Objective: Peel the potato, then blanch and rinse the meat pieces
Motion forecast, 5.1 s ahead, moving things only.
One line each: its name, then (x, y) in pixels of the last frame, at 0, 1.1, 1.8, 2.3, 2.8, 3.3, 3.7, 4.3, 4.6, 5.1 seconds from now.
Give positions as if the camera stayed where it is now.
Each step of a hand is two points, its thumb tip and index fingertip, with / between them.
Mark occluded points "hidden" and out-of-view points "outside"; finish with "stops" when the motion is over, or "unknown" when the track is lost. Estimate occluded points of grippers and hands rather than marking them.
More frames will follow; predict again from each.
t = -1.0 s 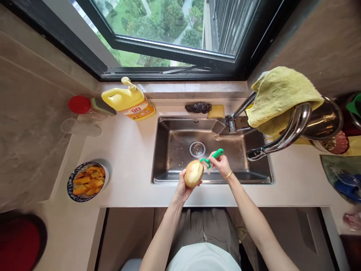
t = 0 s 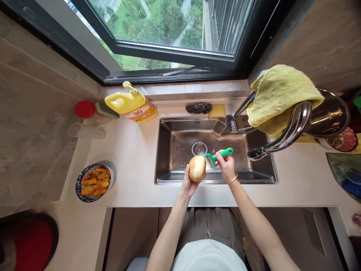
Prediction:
potato: (197, 169) (197, 173) (195, 174) (197, 170) (198, 173) (197, 172) (195, 177) (197, 179) (199, 180) (197, 173)
green vegetable peeler: (219, 156) (208, 166) (212, 150) (211, 165) (211, 156) (205, 165) (217, 155) (220, 152) (206, 166) (211, 172)
left hand: (189, 164)/(198, 163) (191, 170)/(200, 167) (189, 170)/(199, 169) (190, 166)/(198, 163) (191, 168)/(201, 166) (191, 166)/(200, 164) (187, 174)/(196, 170) (196, 186)/(196, 170) (198, 185)/(199, 171) (192, 172)/(201, 167)
right hand: (216, 154)/(216, 155) (207, 161)/(207, 161) (208, 153)/(209, 154) (209, 163)/(209, 162) (208, 156)/(208, 158) (204, 162)/(205, 161) (214, 151)/(217, 155) (216, 150)/(218, 153) (206, 160)/(207, 160) (210, 170)/(209, 169)

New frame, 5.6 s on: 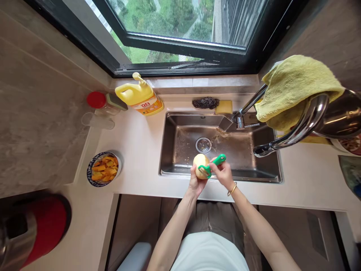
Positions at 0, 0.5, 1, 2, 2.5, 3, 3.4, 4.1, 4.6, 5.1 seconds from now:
potato: (201, 166) (201, 165) (198, 168) (201, 167) (202, 170) (205, 169) (203, 168) (202, 165) (196, 160) (206, 172)
green vegetable peeler: (213, 165) (212, 160) (227, 147) (224, 151) (228, 147) (235, 153) (233, 155) (229, 149) (232, 151) (223, 154)
left hand: (196, 163)/(205, 160) (195, 161)/(204, 159) (189, 165)/(202, 164) (194, 166)/(204, 161) (193, 173)/(204, 165) (198, 169)/(208, 161) (196, 169)/(206, 161) (198, 171)/(204, 156) (188, 166)/(199, 154) (204, 183)/(208, 162)
right hand: (213, 161)/(211, 160) (212, 158)/(211, 157) (225, 146)/(225, 147) (221, 152)/(220, 151) (227, 145)/(226, 148) (234, 148)/(233, 152) (233, 151)/(231, 156) (227, 146)/(226, 152) (227, 152)/(229, 155) (221, 149)/(221, 155)

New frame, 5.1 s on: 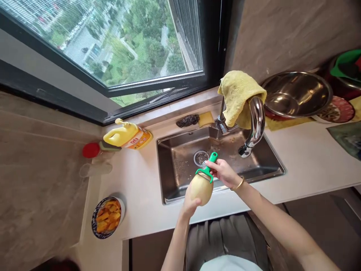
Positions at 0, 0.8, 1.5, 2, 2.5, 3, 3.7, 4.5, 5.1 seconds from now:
potato: (201, 189) (196, 191) (194, 190) (197, 180) (196, 185) (197, 182) (197, 177) (197, 185) (199, 186)
green vegetable peeler: (209, 166) (214, 159) (213, 159) (212, 167) (224, 159) (218, 157) (210, 174) (207, 167) (208, 176)
left hand: (200, 202)/(202, 177) (198, 207)/(192, 179) (196, 205)/(191, 178) (193, 183)/(199, 172) (191, 186)/(198, 177) (192, 181)/(197, 174) (191, 176)/(199, 172) (190, 185)/(196, 178) (193, 184)/(202, 177)
right hand: (204, 163)/(208, 168) (210, 159)/(214, 164) (209, 159)/(213, 162) (210, 163)/(210, 164) (220, 156)/(222, 158) (214, 159)/(215, 162) (208, 172)/(209, 171) (206, 166)/(208, 166) (207, 173)/(207, 172)

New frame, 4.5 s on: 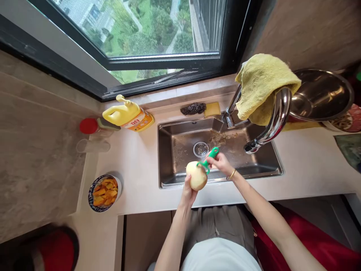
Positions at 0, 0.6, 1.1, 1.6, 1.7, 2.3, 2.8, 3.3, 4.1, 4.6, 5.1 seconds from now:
green vegetable peeler: (209, 160) (209, 168) (205, 168) (206, 160) (221, 149) (220, 175) (221, 158) (208, 172) (218, 153) (209, 166) (213, 166)
left hand: (189, 175)/(195, 168) (193, 174)/(202, 168) (192, 171)/(199, 166) (190, 177)/(198, 172) (188, 177)/(199, 172) (193, 169)/(198, 164) (188, 173)/(191, 169) (190, 165)/(198, 164) (189, 170)/(196, 166) stops
right hand: (208, 158)/(209, 158) (209, 166)/(208, 164) (207, 166)/(206, 163) (208, 155)/(207, 157) (216, 150)/(217, 152) (216, 173)/(217, 172) (217, 156)/(219, 158) (207, 172)/(207, 170) (215, 152)/(217, 154) (208, 162)/(207, 162) (212, 164)/(211, 164)

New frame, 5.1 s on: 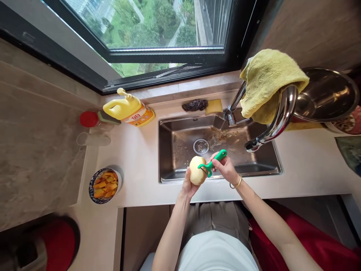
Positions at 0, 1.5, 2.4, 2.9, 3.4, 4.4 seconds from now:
potato: (197, 170) (198, 174) (198, 173) (202, 170) (206, 169) (202, 174)
green vegetable peeler: (213, 163) (212, 147) (226, 146) (220, 156) (224, 162) (211, 157)
left hand: (190, 165)/(201, 163) (192, 172)/(204, 166) (191, 172)/(203, 167) (198, 169)/(205, 162) (199, 164)/(209, 161) (200, 176)/(207, 164)
right hand: (213, 160)/(212, 160) (209, 147)/(211, 148) (224, 144)/(224, 145) (224, 154)/(220, 156) (223, 160)/(221, 160) (213, 152)/(212, 152)

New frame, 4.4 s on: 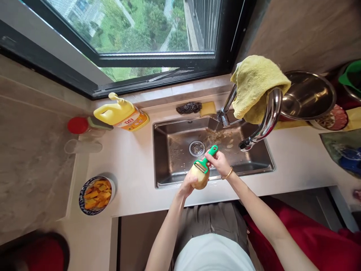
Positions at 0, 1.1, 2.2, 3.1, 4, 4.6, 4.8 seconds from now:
green vegetable peeler: (207, 159) (212, 157) (216, 159) (208, 171) (203, 170) (219, 156) (209, 167)
left hand: (197, 177)/(204, 165) (193, 169)/(202, 165) (189, 168)/(196, 158) (199, 164)/(208, 161) (192, 164)/(202, 162) (191, 170)/(202, 164) (194, 169)/(203, 163)
right hand: (208, 153)/(208, 154) (213, 154)/(212, 154) (219, 153)/(216, 155) (207, 172)/(206, 170) (201, 168)/(201, 167) (219, 153)/(217, 153) (210, 165)/(209, 164)

